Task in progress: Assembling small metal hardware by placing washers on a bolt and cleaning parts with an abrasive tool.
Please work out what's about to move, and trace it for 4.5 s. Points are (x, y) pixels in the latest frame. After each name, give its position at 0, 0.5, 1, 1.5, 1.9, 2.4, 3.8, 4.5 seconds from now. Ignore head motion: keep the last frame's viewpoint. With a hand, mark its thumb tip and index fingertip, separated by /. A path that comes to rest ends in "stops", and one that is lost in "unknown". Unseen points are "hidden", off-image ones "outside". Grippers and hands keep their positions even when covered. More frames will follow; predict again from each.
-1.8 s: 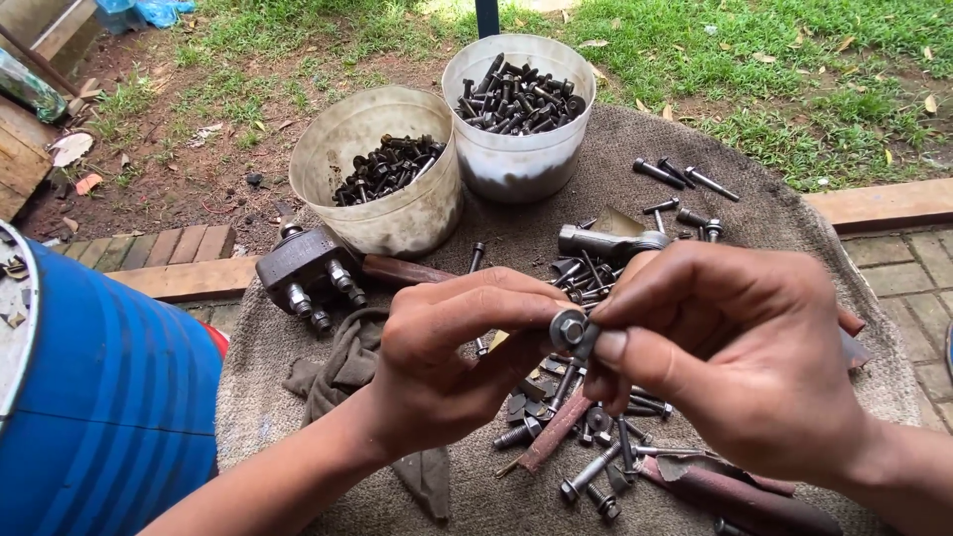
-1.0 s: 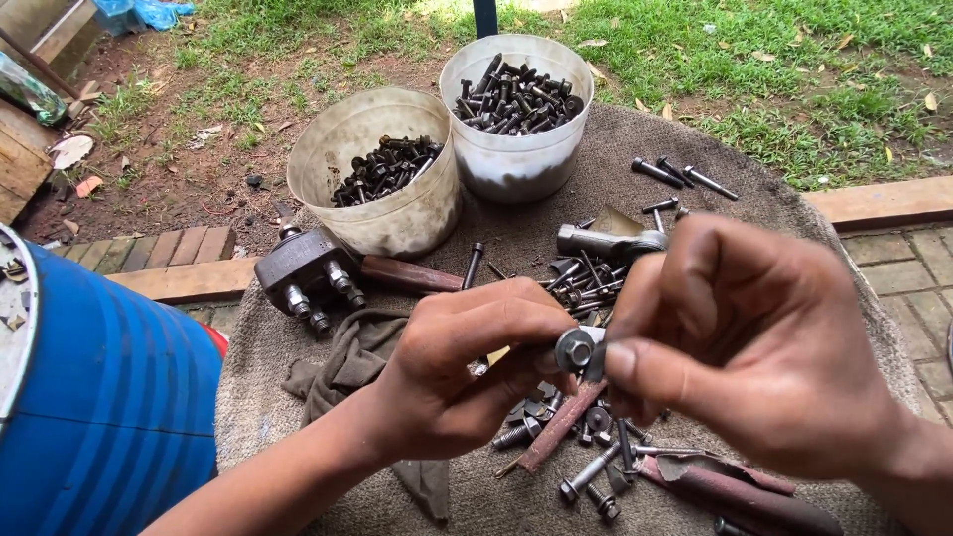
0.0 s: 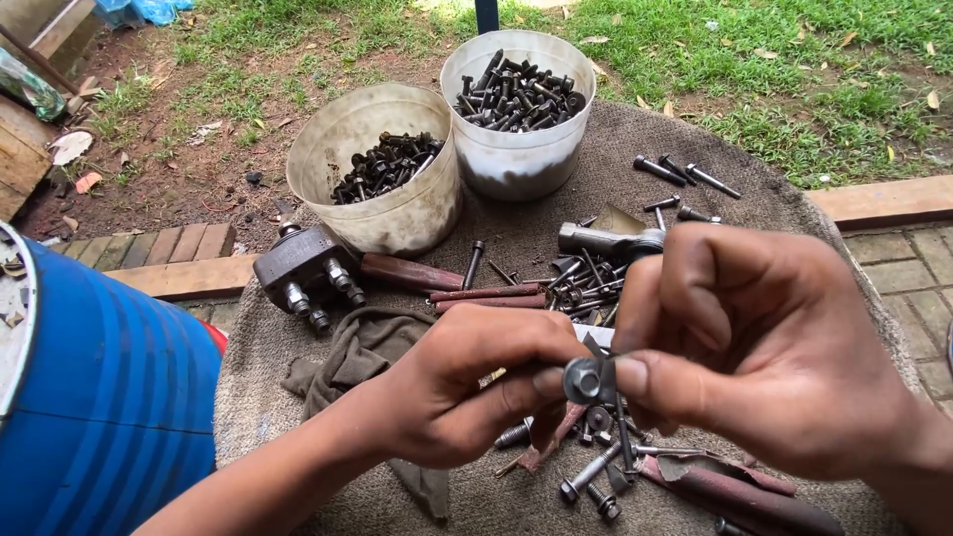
flanged hex bolt: (582, 380) (578, 357) (572, 327) (544, 276) (562, 304) (583, 307) hidden (550, 310)
small gray sandpaper scrap: (606, 375) (599, 369) (598, 314) (554, 302) hidden hidden (828, 470) (828, 470)
folded dark maroon sandpaper: (748, 499) (748, 499) (748, 499) (748, 499) (748, 499) (813, 511) (719, 399) (706, 453)
left hand: (562, 381)/(593, 386) (563, 374)/(585, 346) (561, 344)/(571, 319) (539, 279)/(536, 261) (567, 312)/(562, 297) (588, 317)/(604, 286) (537, 323)/(561, 289) (550, 329)/(576, 289)
right hand: (616, 367)/(721, 346) (609, 358)/(719, 351) (609, 312)/(694, 306) (563, 341)/(580, 343) (655, 496)/(668, 432) (697, 441)/(695, 429) (572, 331)/(649, 346) (590, 374)/(572, 369)

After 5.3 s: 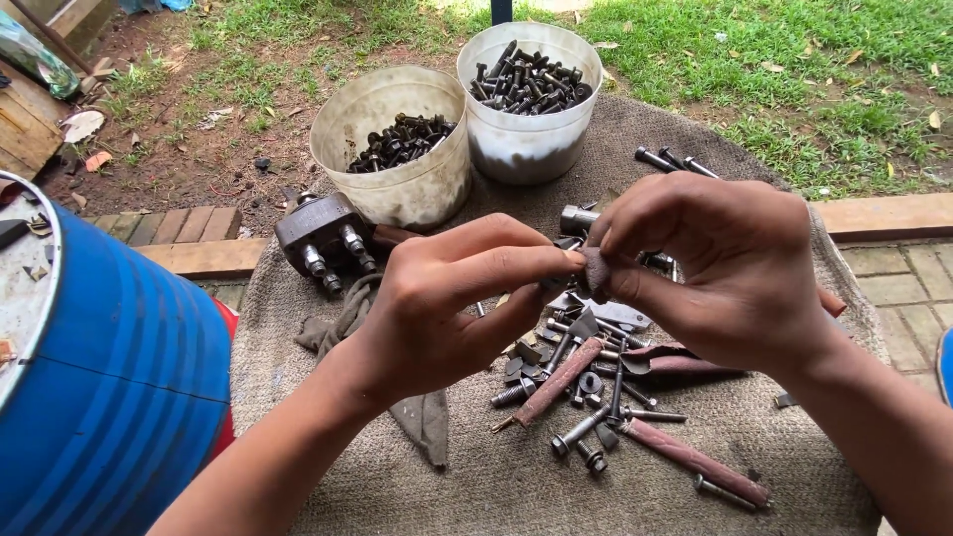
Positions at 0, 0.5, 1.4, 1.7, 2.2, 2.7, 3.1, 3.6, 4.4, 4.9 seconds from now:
flanged hex bolt: (558, 278) (548, 274) (572, 299) hidden hidden hidden hidden hidden hidden hidden
small reddish sandpaper scrap: (594, 271) (583, 272) (586, 293) (589, 295) (599, 294) (597, 307) (592, 314) (601, 309) (577, 284) (575, 283)
curled reddish-brown sandpaper sheet: (558, 381) (558, 381) (558, 381) (558, 381) (558, 381) (558, 381) (558, 381) (558, 381) (558, 381) (537, 391)
left hand: (556, 281)/(576, 259) (554, 286)/(567, 253) (557, 302)/(572, 287) (555, 294)/(578, 277) (557, 298)/(588, 280) (558, 302)/(600, 282) (561, 309)/(602, 287) (559, 313)/(601, 287) (540, 276)/(562, 254) (529, 264)/(557, 240)
right hand: (583, 284)/(603, 260) (594, 289)/(583, 238) (587, 309)/(605, 290) (587, 316)/(613, 294) (597, 309)/(628, 285) (591, 337)/(631, 305) (594, 338)/(643, 310) (603, 316)/(661, 291) (594, 290)/(602, 290) (560, 399)/(574, 387)

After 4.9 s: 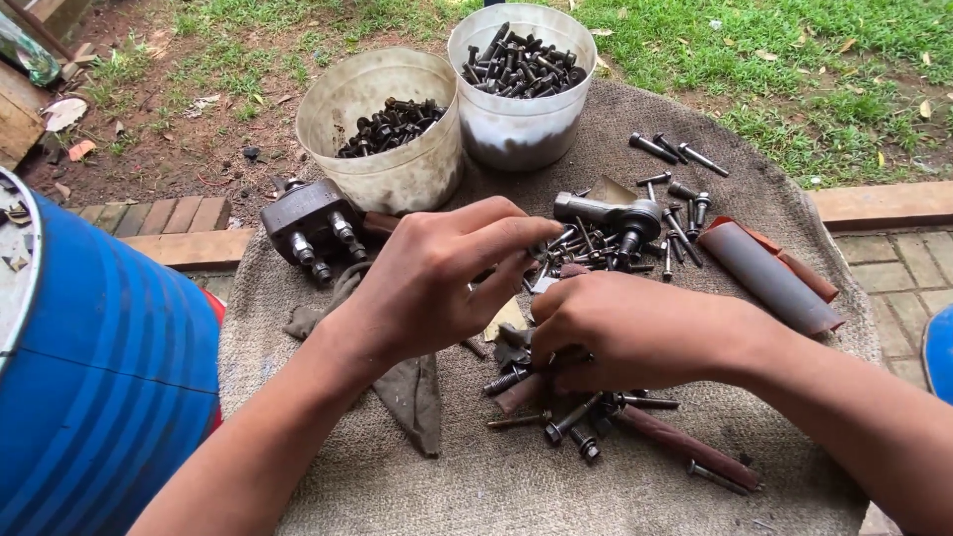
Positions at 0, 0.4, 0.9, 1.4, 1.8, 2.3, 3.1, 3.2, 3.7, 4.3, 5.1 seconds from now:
curled reddish-brown sandpaper sheet: (533, 380) (539, 226) (535, 213) (557, 278) (568, 284) (526, 258) (504, 222) (505, 221) (508, 211) (532, 215) (549, 196)
flat steel blade: (545, 283) (545, 283) (545, 283) (545, 283) (545, 283) (574, 294) (583, 238) (567, 234) (554, 233) (569, 229) (562, 218)
left hand: (525, 250)/(554, 225) (468, 199)/(510, 186) (533, 229)/(522, 219) (526, 258)/(529, 259) (541, 268)/(534, 268) (508, 227)/(491, 242) (484, 192)/(471, 209) (483, 188)/(470, 210) (485, 195)/(486, 194) (516, 219)/(483, 234) (520, 226)/(513, 222)
right hand: (557, 387)/(570, 375) (560, 244)/(549, 241) (555, 245)/(551, 246) (541, 277)/(547, 282) (560, 250)/(555, 258) (592, 304)/(594, 297) (607, 252)/(626, 248) (599, 254)/(600, 244) (551, 253)/(542, 216) (559, 240)/(602, 234) (554, 237)/(603, 240)

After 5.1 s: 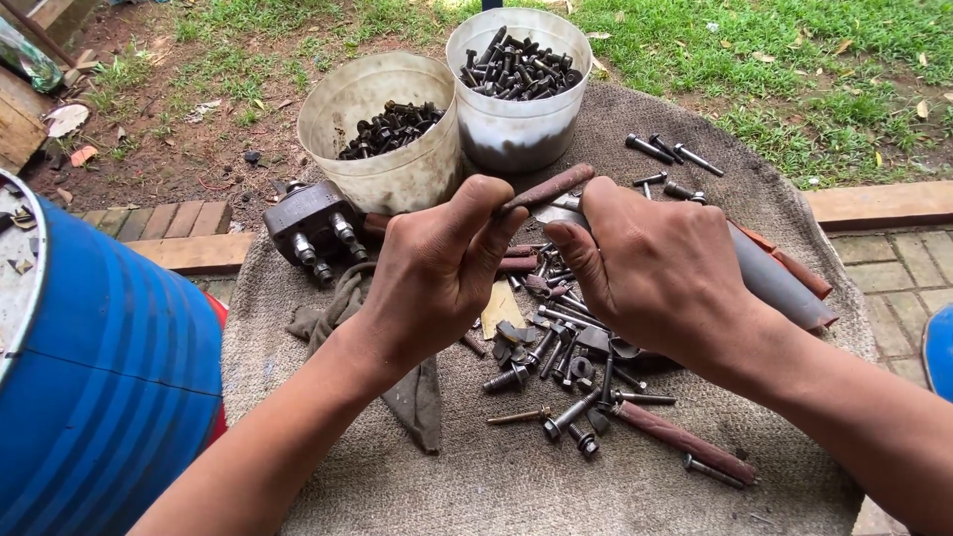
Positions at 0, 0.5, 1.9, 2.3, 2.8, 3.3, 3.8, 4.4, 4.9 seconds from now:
curled reddish-brown sandpaper sheet: (546, 189) (556, 192) (588, 183) (573, 177) (587, 171) (609, 297) (552, 248) (574, 279) (555, 279)
flat steel blade: (560, 214) hidden hidden hidden hidden (789, 54) (578, 241) (585, 228) (576, 215)
left hand: (519, 221)/(512, 217) (495, 198)/(490, 200) (488, 258)/(514, 229) (488, 253)/(514, 230) (506, 244)/(527, 226) (555, 288)/(572, 267) (546, 257)/(534, 260) (540, 256)/(539, 257) (529, 243)/(522, 255)
right hand: (552, 232)/(601, 236) (597, 170)/(636, 211) (572, 240)/(548, 232) (568, 235)/(549, 234) (558, 242)/(568, 216) (768, 71)/(779, 111) (539, 278)/(566, 275) (557, 237)/(593, 256) (558, 224)/(590, 247)

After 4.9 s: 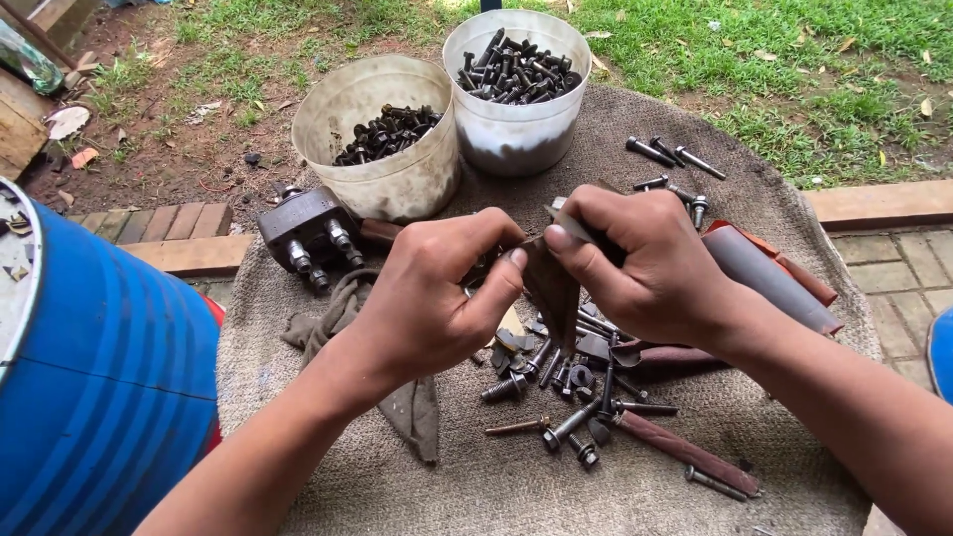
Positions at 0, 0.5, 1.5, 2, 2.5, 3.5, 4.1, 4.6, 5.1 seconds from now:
flanged hex bolt: (476, 274) hidden hidden hidden hidden hidden hidden (507, 249) (522, 261)
curled reddish-brown sandpaper sheet: (551, 292) (520, 310) (522, 228) (526, 225) (537, 297) (550, 322) (570, 309) (570, 217) (560, 229)
flat steel blade: (572, 226) (564, 271) (539, 231) (547, 235) (557, 215) hidden hidden (557, 266) (557, 266)
left hand: (523, 255)/(516, 268) (510, 277)/(493, 276) (509, 242)/(493, 253) (511, 243)/(495, 252) (523, 258)/(498, 273) (531, 291)/(502, 294) (540, 278)/(537, 271) (537, 269)/(546, 199) (538, 247)/(534, 178)
right hand: (553, 235)/(587, 258) (546, 295)/(530, 262) (537, 250)/(535, 201) (538, 247)/(555, 181) (548, 232)/(577, 221) (546, 270)/(564, 291) (557, 246)/(569, 278) (564, 233)/(552, 244) (545, 253)/(557, 261)

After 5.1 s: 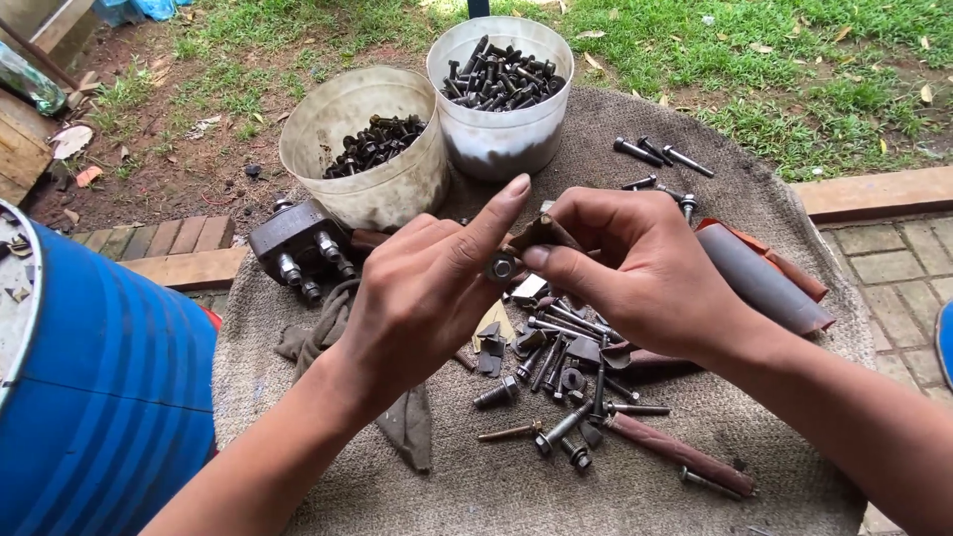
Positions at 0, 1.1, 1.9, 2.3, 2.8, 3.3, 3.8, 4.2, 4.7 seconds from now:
flanged hex bolt: (502, 268) (489, 274) (522, 296) (527, 287) (535, 271) (549, 243) (552, 242) (548, 234) (543, 224)
curled reddish-brown sandpaper sheet: (539, 235) (537, 231) (557, 262) (540, 275) (527, 223) (582, 310) (534, 332) (557, 315) (541, 310)
left hand: (520, 253)/(508, 187) (521, 286)/(493, 264) (513, 312)/(523, 290) (518, 295)/(533, 268) (514, 195)/(520, 160) (551, 251)/(543, 219) (535, 251)/(548, 239) (535, 259)/(549, 249) (523, 233)/(543, 218)
right hand: (525, 259)/(538, 267) (534, 246)/(526, 231) (552, 232)/(531, 214) (557, 241)/(547, 246) (530, 185)/(521, 169) (581, 240)/(562, 195) (573, 279)/(570, 263) (584, 264)/(603, 253) (579, 259)/(573, 251)

